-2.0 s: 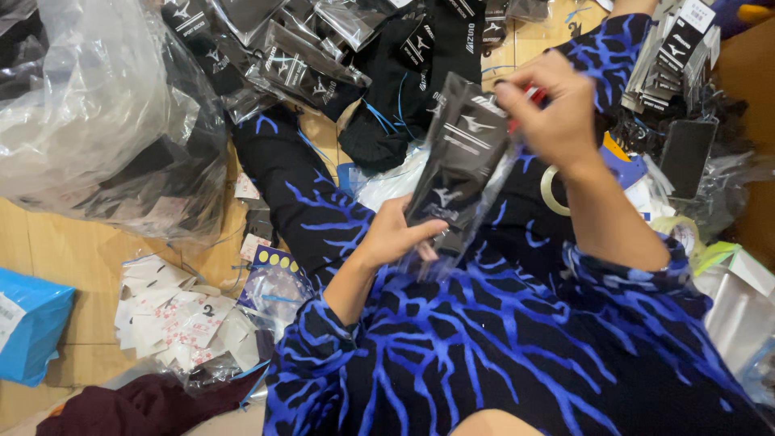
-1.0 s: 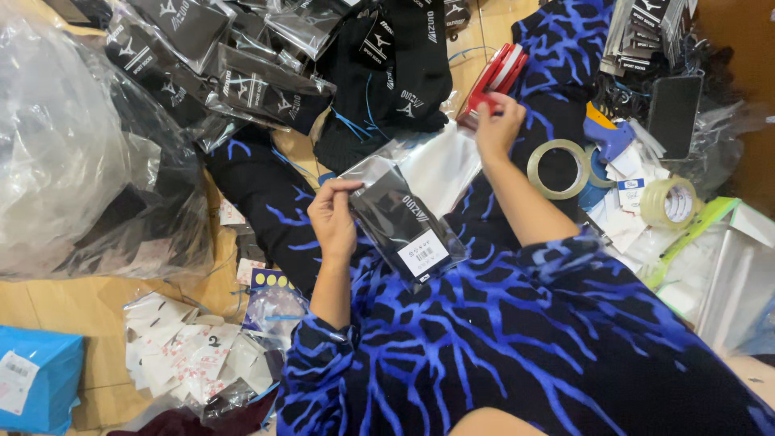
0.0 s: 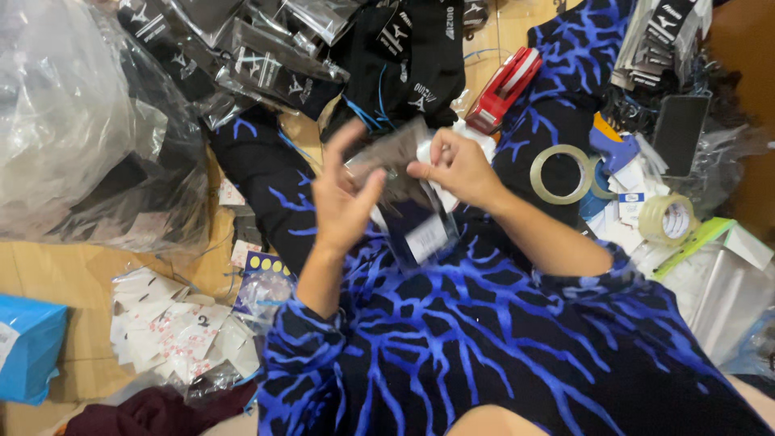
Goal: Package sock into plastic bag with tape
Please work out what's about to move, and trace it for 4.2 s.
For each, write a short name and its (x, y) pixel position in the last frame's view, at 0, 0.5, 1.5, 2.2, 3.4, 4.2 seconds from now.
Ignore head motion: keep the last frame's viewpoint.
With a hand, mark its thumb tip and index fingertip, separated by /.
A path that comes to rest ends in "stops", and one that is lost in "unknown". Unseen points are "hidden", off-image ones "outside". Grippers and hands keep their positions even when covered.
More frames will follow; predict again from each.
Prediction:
black socks in clear bag: (406, 200) outside stops
black Mizuno sock pair: (434, 58) (434, 58) (426, 63) (379, 185) hidden (308, 242)
clear plastic bag: hidden (415, 190) (419, 207) (272, 127) (279, 102) (330, 91)
left hand: (381, 171)/(358, 126) (403, 186)/(388, 169) (413, 196)/(408, 190) (244, 133)/(264, 141) (340, 144)/(319, 97) (316, 158)/(399, 131)
right hand: (410, 170)/(434, 161) (422, 103)/(402, 96) (431, 78)/(444, 82) (433, 176)/(412, 151) (424, 196)/(405, 171) (414, 241)/(410, 201)

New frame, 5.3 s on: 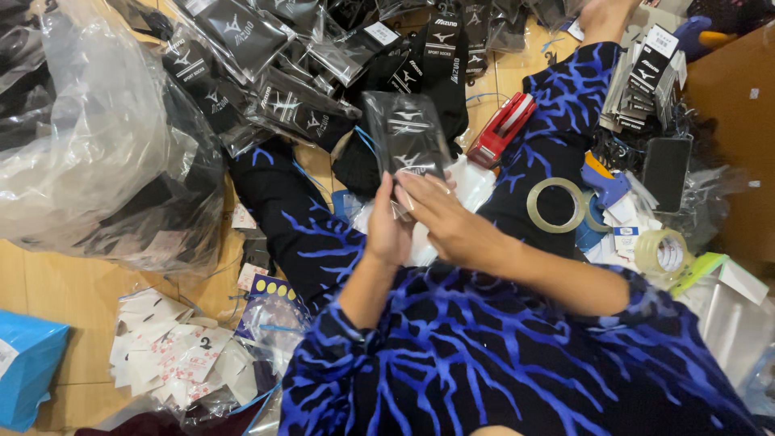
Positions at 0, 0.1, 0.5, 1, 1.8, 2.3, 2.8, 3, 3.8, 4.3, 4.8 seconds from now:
black Mizuno sock pair: (409, 151) (413, 155) (392, 210) (409, 221) (420, 195) (428, 225) (416, 225) (419, 223) (269, 46) (300, 135) (300, 135)
clear plastic bag: (407, 145) (408, 150) (389, 210) (409, 221) (420, 206) (428, 225) (414, 221) (417, 220) (269, 45) (300, 132) (300, 132)
black Mizuno sock pair: (444, 75) (444, 75) (444, 75) (444, 75) (444, 75) (444, 75) (444, 75) (444, 75) (444, 75) (439, 92) (433, 128)
left hand: (393, 172)/(422, 164) (388, 179)/(424, 168) (374, 159)/(385, 165) (422, 198)/(406, 163) (386, 200)/(397, 200) (381, 200)/(402, 191) (358, 205)/(377, 203) (373, 206)/(389, 201) (353, 123)/(346, 107) (402, 209)/(401, 205) (414, 216)/(402, 222)
right hand: (427, 221)/(394, 193) (443, 209)/(424, 202) (401, 292)/(406, 295) (424, 189)/(424, 168) (456, 210)/(432, 207) (445, 181)/(435, 184) (492, 145)/(488, 144) (464, 171)/(464, 170) (437, 143)/(410, 126) (432, 133)/(433, 131) (438, 129)/(451, 121)

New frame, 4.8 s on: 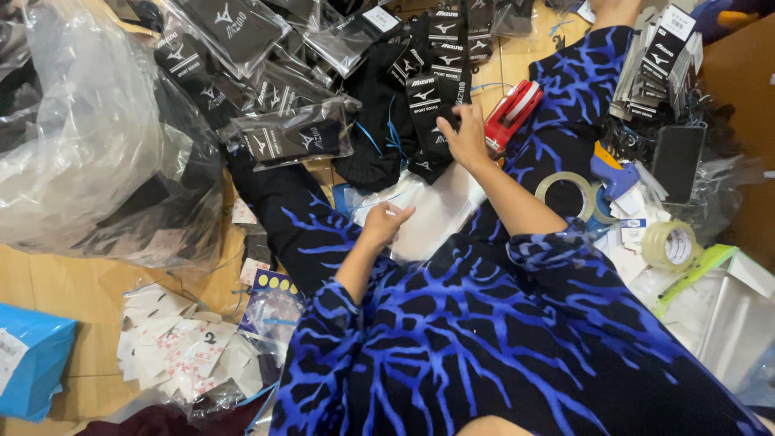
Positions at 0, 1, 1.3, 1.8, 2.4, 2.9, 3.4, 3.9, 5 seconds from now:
black Mizuno sock pair: (434, 121) (399, 207) (403, 194) (375, 169) (388, 156) (403, 218) (429, 236) (433, 237) (448, 243)
clear plastic bag: (424, 212) (356, 135) (375, 92) (345, 100) (382, 141) (400, 214) (428, 234) (431, 239) (437, 237)
left hand: (415, 210)/(403, 217) (345, 146)/(361, 124) (362, 166)/(396, 122) (351, 168)/(346, 126) (393, 169)/(422, 155) (386, 165)/(390, 166) (434, 208)/(432, 190) (438, 214)/(433, 206) (442, 212)/(442, 204)
right hand: (439, 119)/(453, 111) (429, 213)/(413, 186) (425, 186)/(423, 191) (410, 222)/(385, 191) (438, 232)/(401, 201) (418, 296)/(414, 292) (435, 177)/(432, 170) (438, 181)/(434, 181) (444, 191)/(443, 186)

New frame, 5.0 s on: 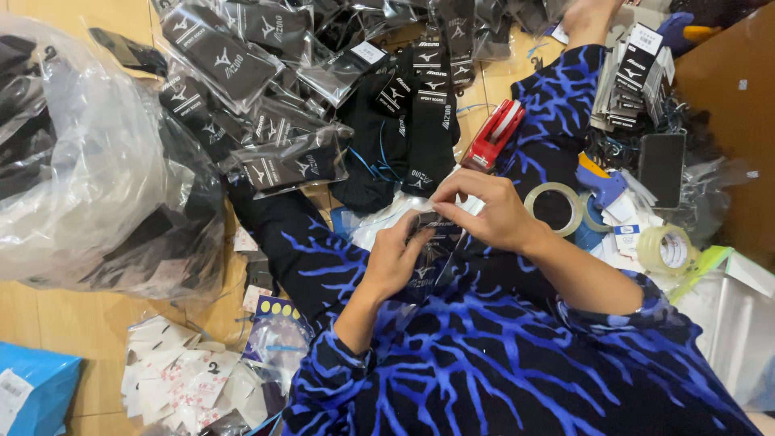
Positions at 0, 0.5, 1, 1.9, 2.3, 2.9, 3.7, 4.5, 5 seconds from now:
black Mizuno sock pair: (430, 252) (426, 254) (425, 257) (420, 253) (420, 250) (429, 254) (431, 248) (412, 260) (410, 263)
clear plastic bag: (430, 252) (426, 254) (425, 257) (418, 256) (420, 253) (429, 256) (431, 250) (408, 253) (407, 256)
left hand: (432, 227)/(432, 219) (425, 229)/(424, 225) (428, 237)/(427, 228) (434, 231)/(422, 194) (419, 226)/(409, 206) (427, 233)/(428, 229) (418, 289)/(419, 288) (364, 228)/(376, 227) (359, 239)/(377, 229)
right hand: (432, 207)/(431, 202) (436, 208)/(431, 200) (430, 219)/(433, 211) (425, 214)/(422, 207) (427, 215)/(429, 203) (425, 217)/(431, 216) (453, 222)/(441, 193) (461, 163)/(462, 154) (467, 173)/(466, 177)

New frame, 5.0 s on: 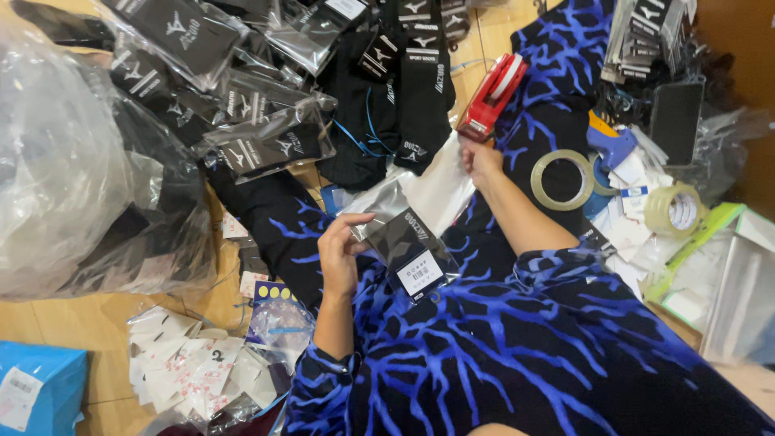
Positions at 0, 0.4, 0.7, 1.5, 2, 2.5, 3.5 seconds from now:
black Mizuno sock pair: (407, 249) (417, 218) (246, 83) hidden hidden hidden hidden
clear plastic bag: (403, 242) (417, 216) (246, 83) hidden hidden hidden hidden
black Mizuno sock pair: (425, 87) (425, 87) (425, 87) (425, 80) (422, 87) (395, 137) (361, 282)
clear plastic bag: hidden hidden hidden (416, 205) (411, 219) (279, 158) (332, 142)
left hand: (350, 228)/(370, 214) (393, 205)/(389, 189) (300, 127)/(200, 122) (368, 198)/(366, 202) (393, 227)/(391, 230) (254, 167)/(256, 174) (317, 213)/(334, 135)
right hand: (464, 139)/(462, 144) (409, 192)/(419, 180) (424, 176)/(404, 171) (437, 104)/(438, 109) (423, 101)/(447, 82) (416, 135)/(420, 100) (412, 231)/(399, 185)

